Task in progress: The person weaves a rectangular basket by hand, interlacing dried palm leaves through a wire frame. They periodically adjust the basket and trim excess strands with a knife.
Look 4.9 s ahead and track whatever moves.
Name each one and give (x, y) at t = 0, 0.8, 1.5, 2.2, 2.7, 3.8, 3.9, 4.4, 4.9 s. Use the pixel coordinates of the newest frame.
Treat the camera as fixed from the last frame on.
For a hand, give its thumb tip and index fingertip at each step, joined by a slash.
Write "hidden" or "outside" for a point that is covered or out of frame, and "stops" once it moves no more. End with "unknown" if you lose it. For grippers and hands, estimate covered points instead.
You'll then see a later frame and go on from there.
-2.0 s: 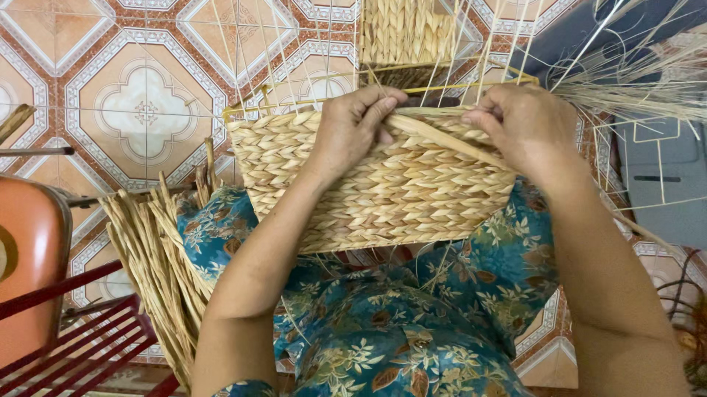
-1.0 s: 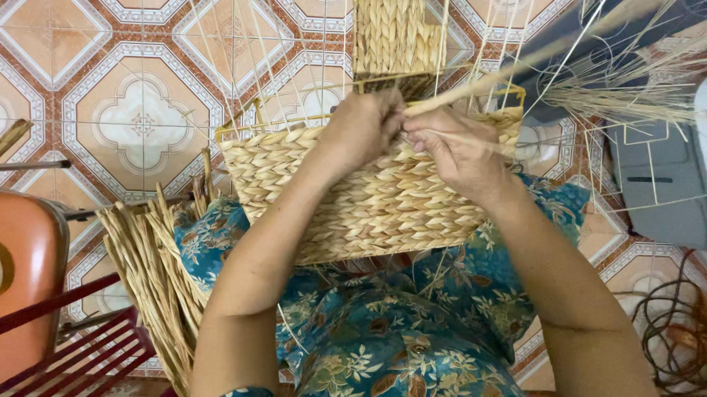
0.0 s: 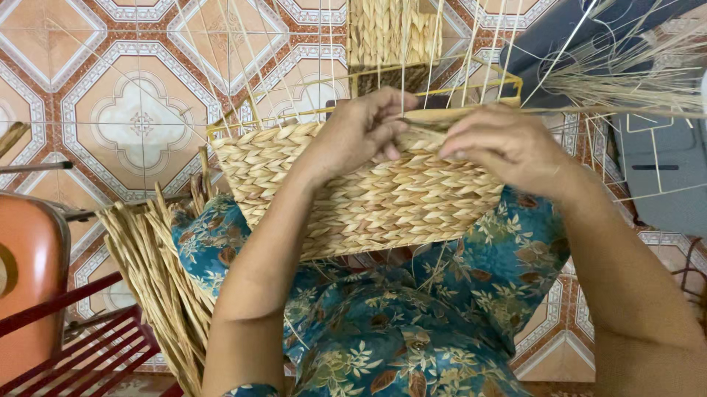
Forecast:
woven basket on yellow wire frame: (365, 185) (362, 182) (362, 182) (360, 187) (361, 184) (357, 182) (358, 183) (355, 183) (371, 172)
tan dried leaf strand: (497, 111) (472, 154) (531, 167) (455, 47) (479, 109) (475, 126) (476, 130) (485, 128) (486, 117)
left hand: (404, 126)/(417, 108) (415, 110)/(412, 113) (409, 104)/(411, 82) (419, 104)/(416, 107) (445, 102)/(453, 100) (440, 106)/(436, 102) (439, 100)/(433, 100) (456, 111)/(468, 98) (297, 128)/(289, 104)
right hand: (446, 150)/(436, 154) (475, 110)/(488, 85) (464, 156)/(481, 139) (453, 89)/(444, 89) (483, 113)/(497, 104) (460, 107)/(454, 96) (463, 85)/(457, 83) (483, 109)/(503, 102) (500, 98)/(515, 102)

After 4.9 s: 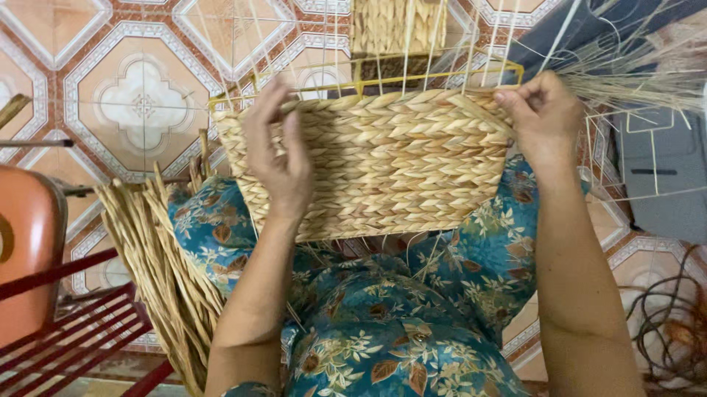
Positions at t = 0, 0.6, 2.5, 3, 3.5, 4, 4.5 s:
woven basket on yellow wire frame: (370, 165) (372, 171) (355, 173) (350, 175) (341, 182) stops
long pale dried leaf strand: hidden hidden (560, 147) (476, 107) (463, 111) (538, 150) (591, 122)
tan dried leaf strand: (486, 114) (486, 120) (483, 127) (520, 150) (465, 139) (468, 130) (470, 121)
left hand: (294, 117)/(286, 93) (250, 197)/(250, 179) (407, 178)/(412, 162) (435, 112)/(434, 101) (425, 129)/(421, 123) (427, 130)/(421, 126) (446, 120)/(450, 114)
right hand: (501, 94)/(516, 99) (510, 104)/(520, 113) (641, 160)/(630, 141) unknown

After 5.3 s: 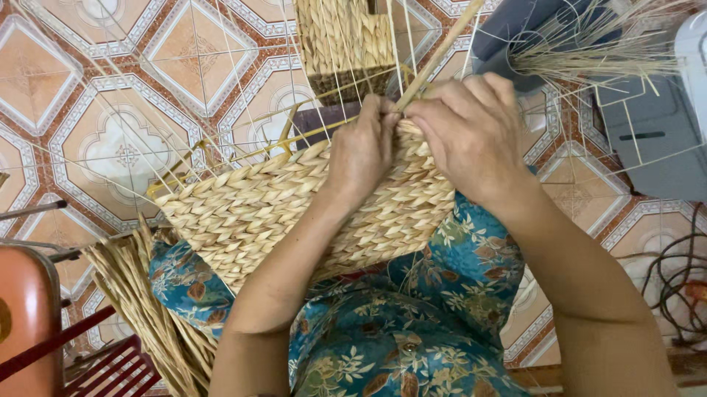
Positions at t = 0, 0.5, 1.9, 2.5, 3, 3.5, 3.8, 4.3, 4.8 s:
long pale dried leaf strand: (442, 50) (535, 63) (467, 54) (449, 105) (549, 130) (472, 107) (467, 128) (458, 136) (462, 136)
tan dried leaf strand: (435, 136) (439, 142) (439, 128) (472, 157) (464, 148) (472, 117) (460, 130) (443, 120) (423, 116)
left hand: (395, 112)/(389, 112) (401, 112)/(399, 100) (410, 116)/(405, 106) (419, 112)/(425, 96) (397, 96)/(398, 78) (435, 121)/(432, 100) (435, 134)/(427, 124) (430, 142)/(419, 135) (420, 131)/(407, 122)
right hand: (410, 111)/(412, 100) (418, 117)/(421, 104) (439, 108)/(427, 89) (452, 112)/(450, 97) (451, 104)/(458, 95) (514, 117)/(511, 108) (489, 112)/(486, 108) (459, 83)/(442, 84) (431, 99)/(421, 99)

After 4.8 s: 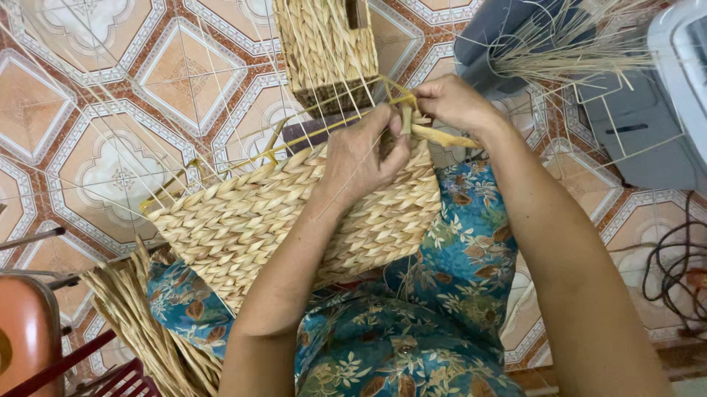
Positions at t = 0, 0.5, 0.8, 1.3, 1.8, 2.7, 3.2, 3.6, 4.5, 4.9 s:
long pale dried leaf strand: (444, 137) (454, 115) (457, 119) (434, 112) (544, 79) (410, 106) (408, 106) (410, 106) hidden hidden
tan dried leaf strand: (408, 119) (443, 66) (476, 52) (424, 75) (411, 80) (416, 157) (423, 170) (420, 173) (430, 98) (435, 81)
left hand: (403, 134)/(389, 127) (406, 105)/(385, 81) (402, 98)/(383, 69) (411, 90)/(399, 89) (400, 84)/(401, 81) (417, 131)/(422, 118) (416, 140)/(427, 119) (414, 145)/(428, 120) (402, 131)/(404, 106) (398, 119)/(392, 110)
right hand: (417, 102)/(407, 102) (475, 44)/(469, 46) (521, 22)/(523, 20) (432, 99)/(442, 71) (430, 103)/(444, 97) (409, 91)/(412, 79) (429, 103)/(425, 78) (430, 102)/(424, 91) (426, 108)/(413, 99) (419, 111)/(405, 103)

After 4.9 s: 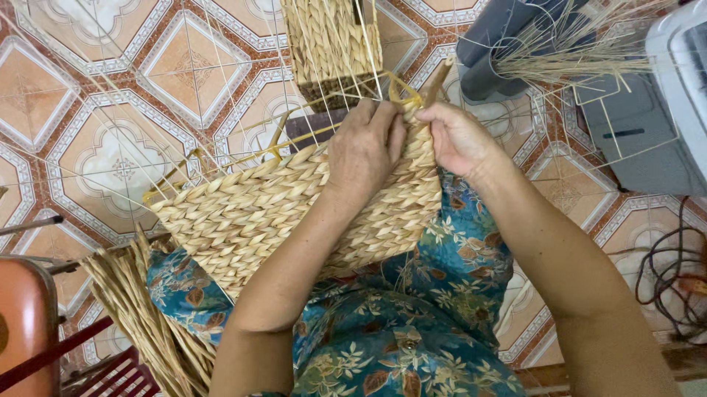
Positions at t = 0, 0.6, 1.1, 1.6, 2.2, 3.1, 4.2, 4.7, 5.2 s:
long pale dried leaf strand: hidden (412, 106) (410, 101) (408, 101) (402, 99) (346, 214) (356, 216) (372, 151) (373, 116)
tan dried leaf strand: (437, 83) (423, 65) (443, 51) (451, 51) (450, 42) (452, 34) (391, 46) hidden hidden
left hand: (400, 121)/(394, 111) (408, 112)/(396, 108) (404, 102)/(397, 102) (410, 100)/(406, 104) (406, 111)/(392, 103) (402, 145)/(401, 126) (408, 105)/(405, 95) (355, 129)/(357, 117) (349, 141)/(355, 118)
right hand: (421, 112)/(407, 104) (422, 115)/(407, 104) (413, 113)/(409, 103) (415, 118)/(407, 105) (409, 114)/(401, 97) (411, 105)/(404, 96) (412, 88)/(409, 83) (403, 88)/(407, 83) (407, 78)/(400, 77)

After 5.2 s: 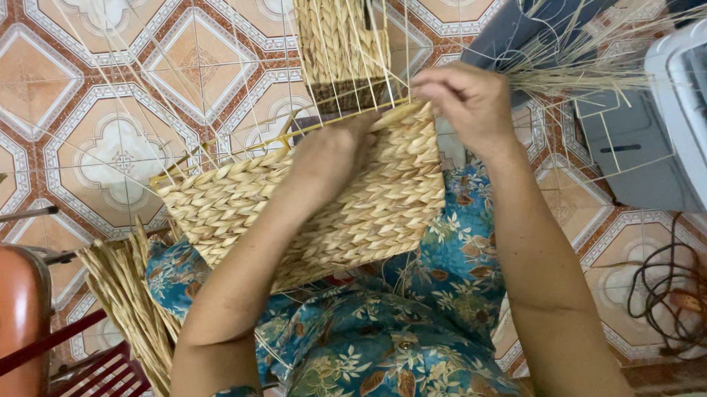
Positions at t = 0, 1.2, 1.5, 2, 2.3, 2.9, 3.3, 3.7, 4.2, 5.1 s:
woven basket on yellow wire frame: (309, 198) (312, 196) (314, 201) (313, 203) (313, 204) (315, 199) (316, 198) (333, 193) (377, 170) (359, 174)
long pale dried leaf strand: (387, 119) (377, 127) (369, 143) (365, 126) (376, 122) (354, 191) (350, 184) (381, 169) (443, 160) (422, 158)
tan dried leaf strand: hidden (293, 96) (368, 127) (372, 118) (365, 87) (362, 119) (359, 119) (400, 108) (437, 97) (418, 95)
left hand: (361, 142)/(369, 121) (379, 126)/(370, 95) (344, 140)/(338, 134) (352, 122)/(350, 116) (376, 113)/(365, 110) (351, 121)/(345, 112) (333, 129)/(327, 127) (162, 228)/(165, 225) (144, 323)/(142, 320) (180, 278)/(169, 285)
right hand: (422, 85)/(416, 83) (397, 106)/(391, 98) (400, 100)/(404, 95) (388, 122)/(387, 110) (388, 107)/(392, 100) (389, 108)/(383, 104) (466, 54)/(464, 46) (432, 89)/(429, 86) (487, 92)/(472, 93) (468, 81)/(459, 95)

